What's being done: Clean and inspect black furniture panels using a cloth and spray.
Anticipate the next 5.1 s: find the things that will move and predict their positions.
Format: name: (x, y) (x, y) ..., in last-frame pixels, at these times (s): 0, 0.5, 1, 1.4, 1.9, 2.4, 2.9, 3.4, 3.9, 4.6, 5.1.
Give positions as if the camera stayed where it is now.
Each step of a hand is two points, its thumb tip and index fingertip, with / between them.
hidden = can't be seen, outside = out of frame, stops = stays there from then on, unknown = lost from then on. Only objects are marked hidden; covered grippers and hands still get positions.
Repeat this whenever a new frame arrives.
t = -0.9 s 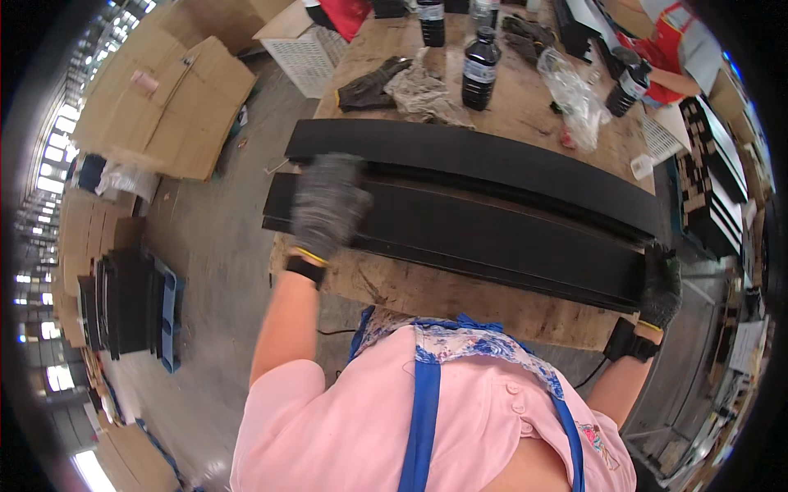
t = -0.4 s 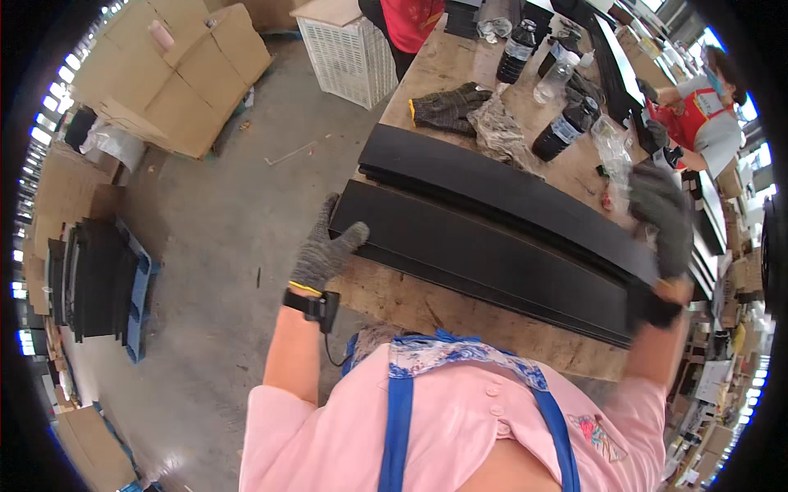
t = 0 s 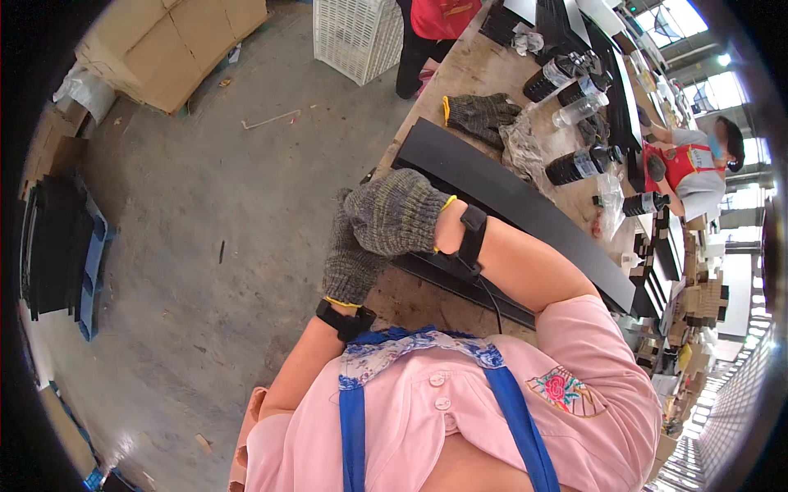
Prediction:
long black furniture panel: (453, 263) (453, 263) (453, 263) (453, 263) (453, 263) (453, 263) (453, 263) (453, 263) (453, 263) (500, 264) (523, 275)
small green and black sanding pad: hidden (369, 177) (504, 249) (574, 294) (621, 328) (612, 354) (573, 334) hidden hidden (583, 354) (591, 375)
left hand: (396, 230)/(364, 194) (404, 240)/(358, 196) (434, 241)/(424, 178) (478, 300)/(520, 239) (504, 315)/(547, 258) (518, 326)/(550, 274) (521, 306)/(553, 274) (399, 196)/(410, 185) (409, 184)/(421, 169) (509, 310)/(558, 273) (519, 314)/(564, 271)
right hand: (370, 222)/(368, 209) (415, 180)/(406, 176) (547, 267)/(549, 261) (597, 303)/(598, 302) (626, 328)/(621, 330) (614, 358)/(611, 357) (578, 341)/(579, 342) (463, 299)/(465, 299) (362, 287)/(371, 276) (587, 365)/(585, 354) (593, 378)/(592, 372)

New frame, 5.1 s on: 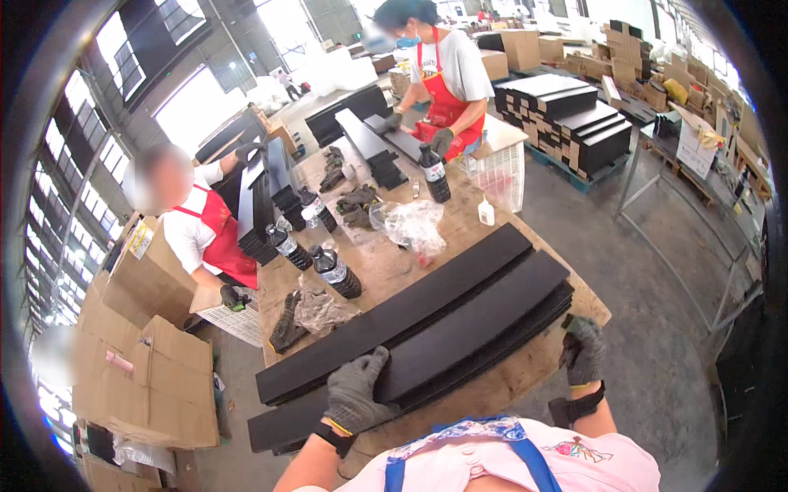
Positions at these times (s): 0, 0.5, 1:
long black furniture panel: (435, 347) (407, 295) (428, 295)
small green and black sanding pad: (571, 323) (554, 324) (434, 333)
left hand: (389, 407)/(380, 348) (372, 352)/(364, 297) (413, 352)/(395, 314)
right hand: (576, 323)/(571, 319) (562, 326)/(556, 326) (458, 328)/(446, 325)

